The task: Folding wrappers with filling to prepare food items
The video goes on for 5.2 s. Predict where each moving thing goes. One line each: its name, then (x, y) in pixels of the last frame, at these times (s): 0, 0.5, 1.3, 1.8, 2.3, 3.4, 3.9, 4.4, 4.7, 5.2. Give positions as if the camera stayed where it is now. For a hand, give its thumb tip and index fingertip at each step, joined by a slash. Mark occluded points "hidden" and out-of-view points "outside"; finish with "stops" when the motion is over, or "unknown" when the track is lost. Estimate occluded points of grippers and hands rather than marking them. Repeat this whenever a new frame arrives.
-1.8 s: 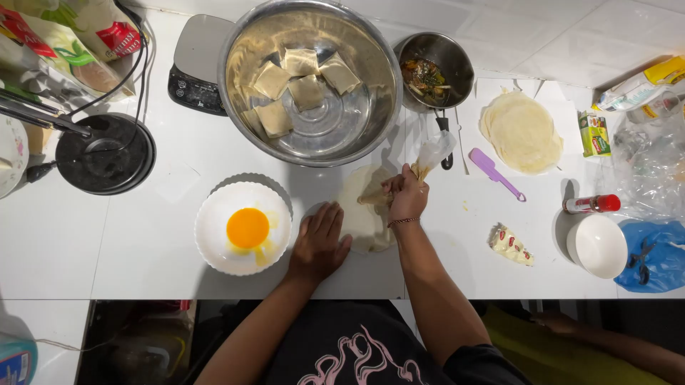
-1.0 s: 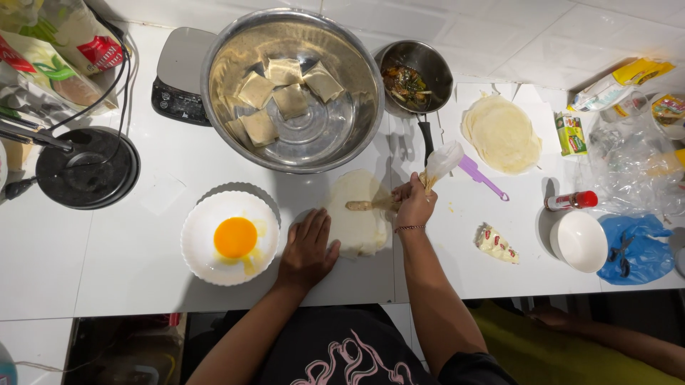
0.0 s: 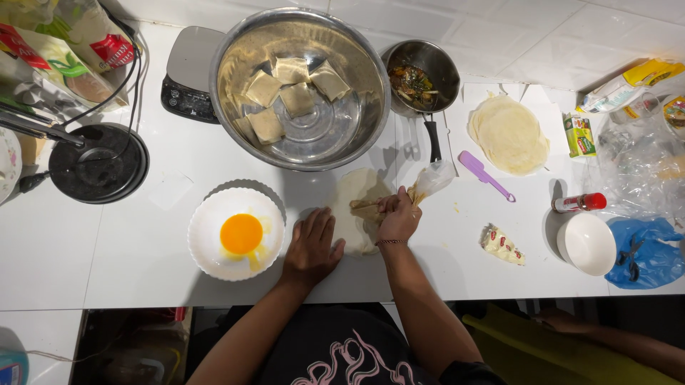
clear piping bag of brown filling: (413, 194) (422, 195) (429, 210) (425, 208) (437, 206) (613, 263) (611, 274) stops
small red-patterned bag of white cream: (502, 245) (502, 245) (502, 245) (502, 245) (502, 245) (502, 245) (498, 235) (417, 222) (386, 211) (381, 209)
right hand: (402, 188)/(405, 200) (412, 191)/(415, 201) (420, 204)/(412, 220) (415, 203)/(419, 212) (429, 200)/(424, 208) outside/(682, 295) (495, 247)/(497, 232) (421, 213)/(417, 219) (375, 208)/(378, 212) (370, 209)/(377, 215)

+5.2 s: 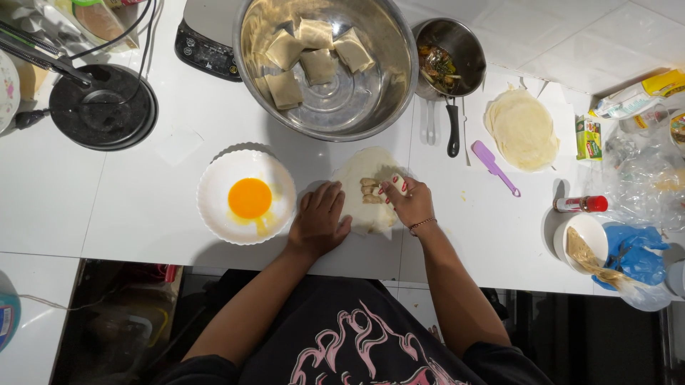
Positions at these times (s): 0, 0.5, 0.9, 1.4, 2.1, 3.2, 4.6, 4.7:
small red-patterned bag of white cream: (393, 187) (395, 185) (396, 188) (394, 197) (401, 199) (387, 194) (422, 198) (445, 207)
right hand: (382, 185)/(388, 192) (387, 187)/(395, 194) (390, 190)/(400, 192) (398, 203)/(395, 192) (397, 190)/(398, 196) (395, 202)/(391, 190) (428, 189)/(423, 182) (450, 209)/(451, 189)

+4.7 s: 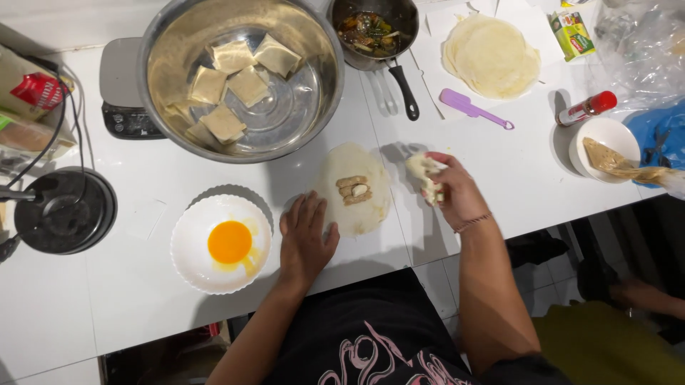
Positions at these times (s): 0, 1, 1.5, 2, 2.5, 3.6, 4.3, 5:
clear piping bag of brown filling: (629, 170) (638, 168) (648, 157) (568, 141) (420, 148) (392, 150) (410, 141) (399, 143)
small red-patterned bag of white cream: (426, 176) (592, 152) stops
right hand: (431, 176)/(428, 154) (659, 175)/(676, 168) (659, 162)/(652, 167) (605, 153)/(593, 156) (438, 134)/(418, 157) (408, 137)/(388, 156) (424, 135)/(405, 148) (402, 151)/(394, 163)

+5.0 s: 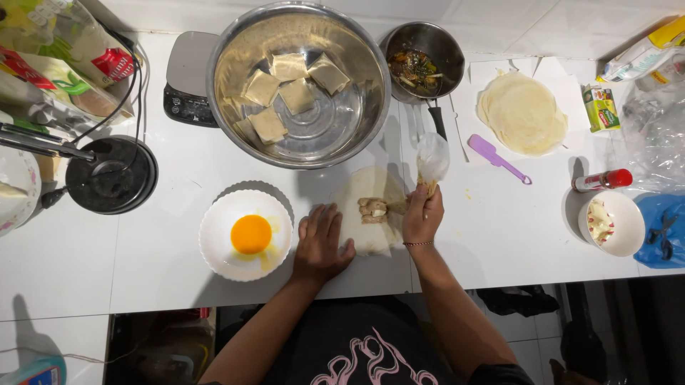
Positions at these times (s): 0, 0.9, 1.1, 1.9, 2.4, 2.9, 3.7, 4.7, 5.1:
clear piping bag of brown filling: (427, 180) (469, 193) (440, 189) (432, 183) (440, 186) (454, 191) (649, 241) (612, 255) (612, 255)
single round pastry wrapper: (371, 211) (371, 211) (371, 211) (371, 211) (371, 211) (371, 211) (371, 211) (366, 217) (373, 229)
left hand: (351, 240)/(340, 215) (352, 242)/(341, 217) (351, 242)/(341, 217) (350, 242)/(340, 217) (351, 242)/(341, 217) (351, 242)/(345, 216) (350, 239)/(347, 213) (352, 197)/(354, 184) (353, 220)/(354, 224)
right hand: (425, 185)/(415, 194) (464, 195)/(455, 193) (436, 186)/(423, 195) (426, 184)/(413, 196) (439, 185)/(424, 197) (449, 189)/(437, 202) (635, 239)/(664, 244) (384, 195)/(381, 172) (396, 226)/(389, 225)

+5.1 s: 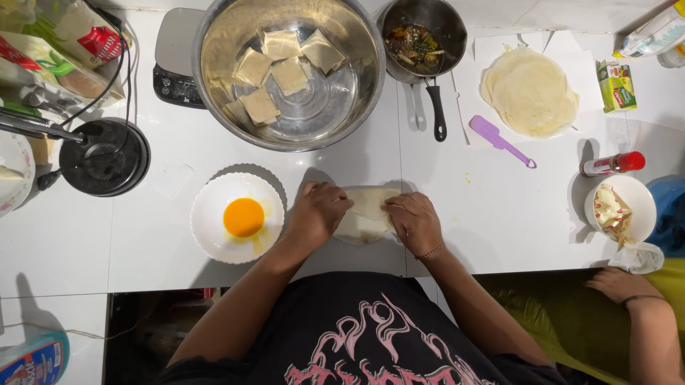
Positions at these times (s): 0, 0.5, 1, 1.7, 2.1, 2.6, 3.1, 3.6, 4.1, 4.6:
left hand: (346, 204)/(346, 207) (343, 203)/(338, 214) (364, 235)/(370, 204) (369, 250)/(371, 208) (344, 239)/(337, 212) (330, 256)/(325, 237) (319, 232)/(325, 226) (319, 199)/(326, 195) (313, 192)/(327, 195) (262, 192)/(292, 183)
right hand: (390, 210)/(383, 208) (376, 212)/(374, 214) (354, 253)/(365, 203) (390, 236)/(393, 194) (233, 272)/(242, 216) (228, 266)/(241, 225) (374, 216)/(340, 202) (325, 230)/(334, 205) (314, 238)/(328, 204) (258, 271)/(255, 226)

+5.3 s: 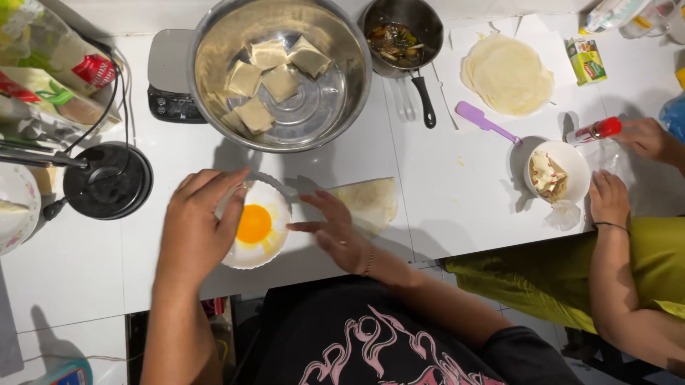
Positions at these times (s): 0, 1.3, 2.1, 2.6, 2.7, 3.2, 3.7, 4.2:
single round pastry wrapper: (366, 203) (370, 208) (373, 208) (373, 208) (371, 208) (362, 207) (356, 209) (348, 210)
left hand: (239, 191)/(250, 173) (378, 178)/(377, 182) (377, 183)/(379, 178) (368, 195)/(369, 191) (368, 193)/(370, 191) (364, 194)/(367, 188) (362, 187)/(364, 188) (331, 195)/(329, 196)
right hand: (316, 238)/(290, 226) (366, 224)/(387, 194) (388, 187)/(391, 185) (384, 185)/(384, 186) (381, 186)/(380, 185) (374, 200)/(364, 187) (374, 220)/(363, 190) (364, 225)/(356, 196)

